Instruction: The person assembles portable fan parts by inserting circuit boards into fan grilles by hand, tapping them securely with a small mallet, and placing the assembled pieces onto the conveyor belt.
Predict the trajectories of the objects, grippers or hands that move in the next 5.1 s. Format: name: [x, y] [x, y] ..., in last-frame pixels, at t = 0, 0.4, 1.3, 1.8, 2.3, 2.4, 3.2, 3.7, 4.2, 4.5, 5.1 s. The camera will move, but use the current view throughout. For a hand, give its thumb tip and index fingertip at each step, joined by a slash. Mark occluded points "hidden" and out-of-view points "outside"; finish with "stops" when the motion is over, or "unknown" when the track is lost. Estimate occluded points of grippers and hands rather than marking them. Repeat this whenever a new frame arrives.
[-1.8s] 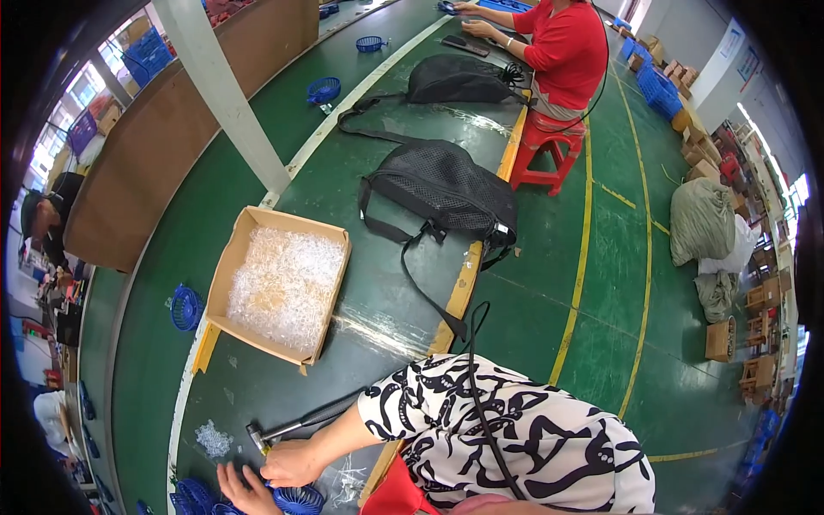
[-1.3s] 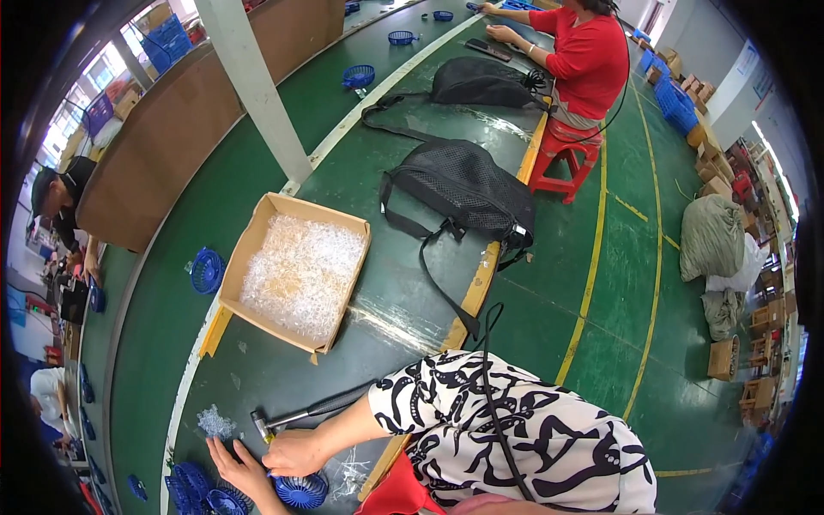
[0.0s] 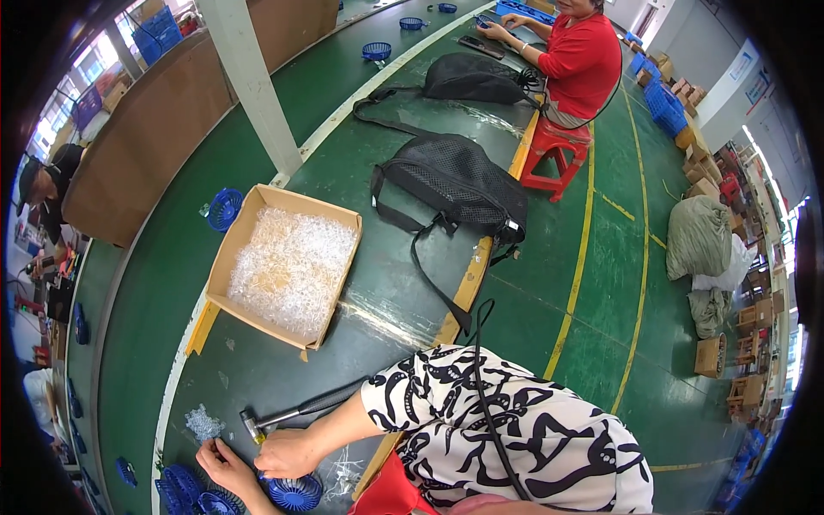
blue fan grille with circuit board: [296, 489] [295, 490] [296, 489] [291, 495] [291, 489] [289, 484] [306, 471] [308, 461] [218, 470] [173, 350] [154, 250]
blue fan grille with circuit board: [126, 471] [126, 471] [126, 471] [126, 471] [126, 471] [126, 471] [126, 471] [126, 471] [126, 471] [126, 471] [120, 358]
left hand: [215, 442]/[211, 441] [217, 446]/[213, 443] [218, 444]/[212, 439] [219, 442]/[217, 441] [222, 458]/[215, 454] [226, 457]/[219, 453] [265, 478]/[258, 470] [271, 464]/[266, 454] [190, 459]/[197, 458] [153, 373]/[133, 366] [147, 336]/[130, 354]
right hand: [272, 478]/[277, 466] [273, 477]/[278, 465] [272, 473]/[274, 463] [264, 479]/[268, 473] [261, 476]/[264, 470] [262, 469]/[263, 462] [262, 462]/[269, 466] [268, 456]/[277, 453] [267, 459]/[270, 455] [278, 464]/[275, 460] [285, 468]/[276, 462]

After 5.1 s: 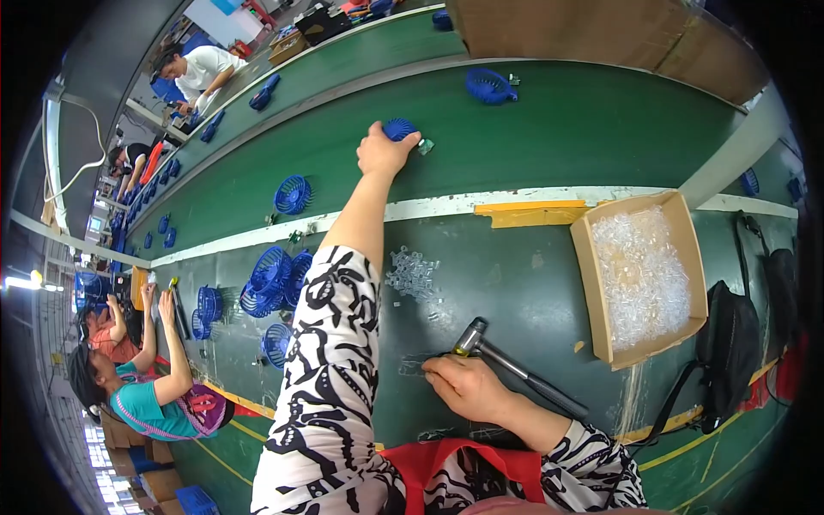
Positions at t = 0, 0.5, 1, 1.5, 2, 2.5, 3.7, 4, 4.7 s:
blue fan grille with circuit board: [399, 131] [374, 237] [421, 410] [408, 435] [408, 418] [404, 420] [415, 447] [412, 470] [429, 459]
left hand: [416, 135]/[374, 126] [317, 215]/[383, 200] [416, 380]/[385, 355] [433, 418]/[429, 414] [432, 403]/[432, 392] [424, 393]/[424, 383] [430, 404]/[428, 392] [428, 402]/[433, 397] [457, 380]/[458, 389]
right hand: [430, 379]/[429, 367] [431, 359]/[426, 355] [448, 327]/[441, 318] [458, 355]/[464, 360] [453, 395]/[455, 391] [452, 400]/[452, 401] [445, 415]/[443, 413] [449, 418]/[450, 413] [478, 390]/[480, 383]

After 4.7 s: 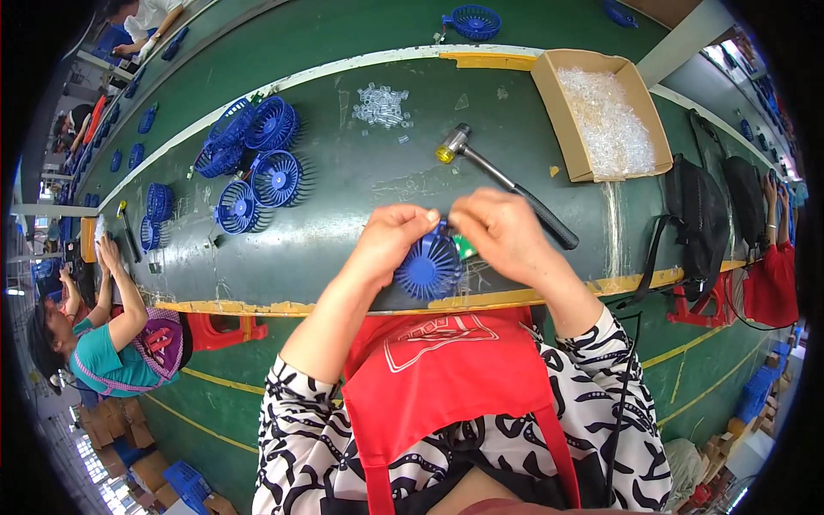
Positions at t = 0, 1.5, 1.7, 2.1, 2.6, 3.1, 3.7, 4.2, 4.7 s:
blue fan grille with circuit board: [429, 267] [403, 235] [406, 237] [421, 239] [420, 241] [428, 263] [427, 293] [411, 273] [348, 206]
small mallet with black handle: [506, 182] [477, 192] [503, 203] stops
left hand: [436, 214]/[437, 227] [430, 252]/[376, 198] [433, 258]/[375, 200] [432, 256]/[397, 201] [368, 136]/[359, 133] [387, 233]/[391, 218] [396, 260]/[399, 247] [395, 231]/[406, 229] [328, 170]/[336, 169]
right hand: [462, 215]/[463, 207] [483, 208]/[483, 191] [443, 205]/[440, 198] [438, 209]/[436, 209] [439, 215]/[439, 208] [430, 227]/[422, 228] [417, 253]/[415, 257] [422, 236]/[418, 241] [407, 202]/[406, 195]

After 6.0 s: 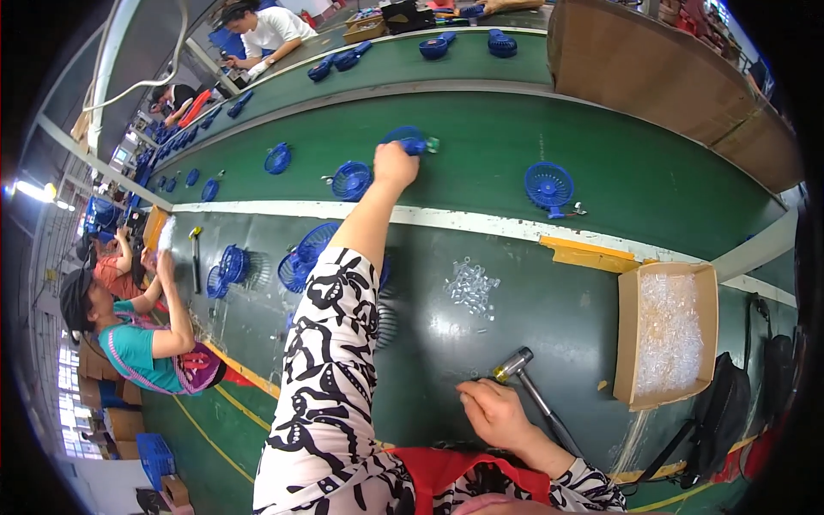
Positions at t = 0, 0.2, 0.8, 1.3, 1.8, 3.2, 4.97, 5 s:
blue fan grille with circuit board: [406, 142] [436, 155] [377, 445] [374, 449] [356, 458] [406, 488] [426, 454] [428, 451]
left hand: [417, 159]/[404, 153] [448, 176]/[435, 168] [441, 397]/[438, 386] [471, 400]/[471, 385] [466, 405]/[459, 385] [495, 399]/[489, 397] [465, 427]/[430, 375] [465, 428]/[430, 375]
right hand: [467, 398]/[463, 387] [471, 388]/[468, 379] [508, 341]/[503, 335] [487, 387]/[486, 386] [479, 403]/[476, 406] [509, 418]/[512, 404] [487, 390]/[487, 383] [482, 390]/[481, 383]

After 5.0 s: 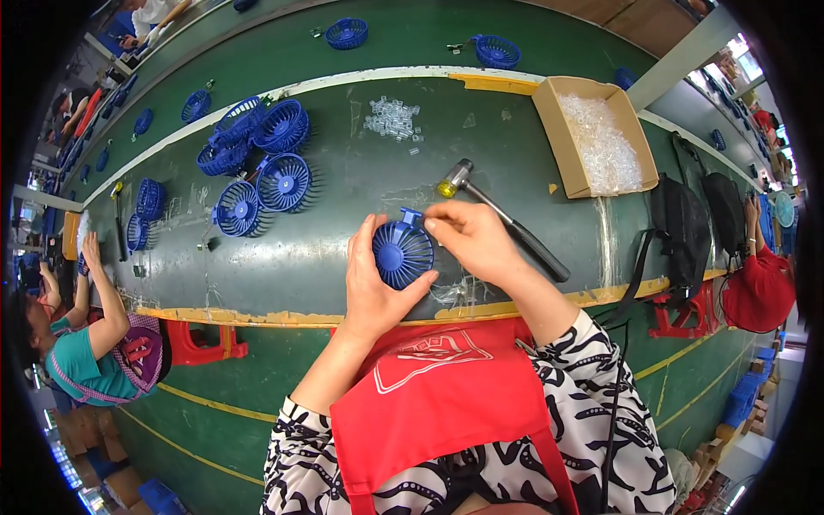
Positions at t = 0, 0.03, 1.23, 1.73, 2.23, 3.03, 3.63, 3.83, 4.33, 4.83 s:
blue fan grille with circuit board: [402, 252] [402, 252] [449, 241] [454, 245] [449, 267] [448, 285] [466, 48] [478, 1] [527, 4] [527, 4]
blue fan grille with circuit board: [346, 33] [346, 33] [346, 33] [346, 33] [346, 33] [346, 33] [346, 33] [346, 33] [536, 33] [424, 10]
left hand: [428, 275]/[371, 216] [429, 276]/[371, 216] [408, 160]/[409, 153] [386, 184]/[384, 178] [395, 238]/[398, 226] [411, 254]/[414, 242] [363, 109]/[357, 120] [414, 52]/[406, 46] [510, 62]/[516, 55] [417, 49]/[411, 39]
right hand: [436, 220]/[433, 218] [430, 224]/[427, 223] [447, 234]/[446, 231] [446, 232]/[443, 231] [448, 228]/[439, 232] [424, 248]/[421, 255] [396, 237]/[405, 238] [392, 246]/[400, 246] [401, 280]/[403, 280] [405, 252]/[399, 245]

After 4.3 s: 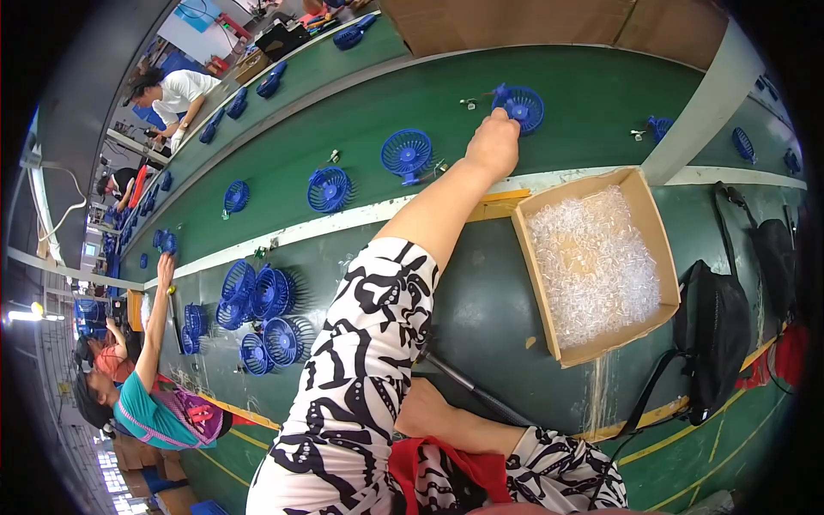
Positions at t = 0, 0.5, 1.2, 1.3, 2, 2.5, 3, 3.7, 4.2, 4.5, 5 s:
blue fan grille with circuit board: [519, 108] [326, 161] [199, 322] [199, 330] [250, 166] [242, 190] [189, 357] [236, 434] [289, 493] [309, 467] [310, 444]
blue fan grille with circuit board: [330, 189] [330, 189] [274, 268] [251, 294] hidden hidden [252, 333] stops
blue fan grille with circuit board: [236, 196] [236, 196] [236, 196] [236, 196] [284, 164] [298, 170] [217, 337] [236, 360] stops
left hand: [506, 143]/[513, 130] [385, 171]/[375, 162] [279, 294]/[267, 290] [260, 316]/[249, 313] [295, 172]/[286, 166] [305, 178]/[295, 175] [230, 337]/[224, 337] [368, 386]/[341, 363] [339, 425]/[339, 417] [373, 427]/[365, 420] [370, 416]/[357, 408]
right hand: [388, 411]/[392, 409] [389, 392]/[384, 386] [387, 385]/[384, 378] [388, 384]/[385, 377] [393, 393]/[389, 386] [391, 388]/[385, 382] [395, 372]/[391, 368] [415, 346]/[414, 339] [405, 393]/[401, 388] [395, 417]/[396, 406] [384, 421]/[387, 406]

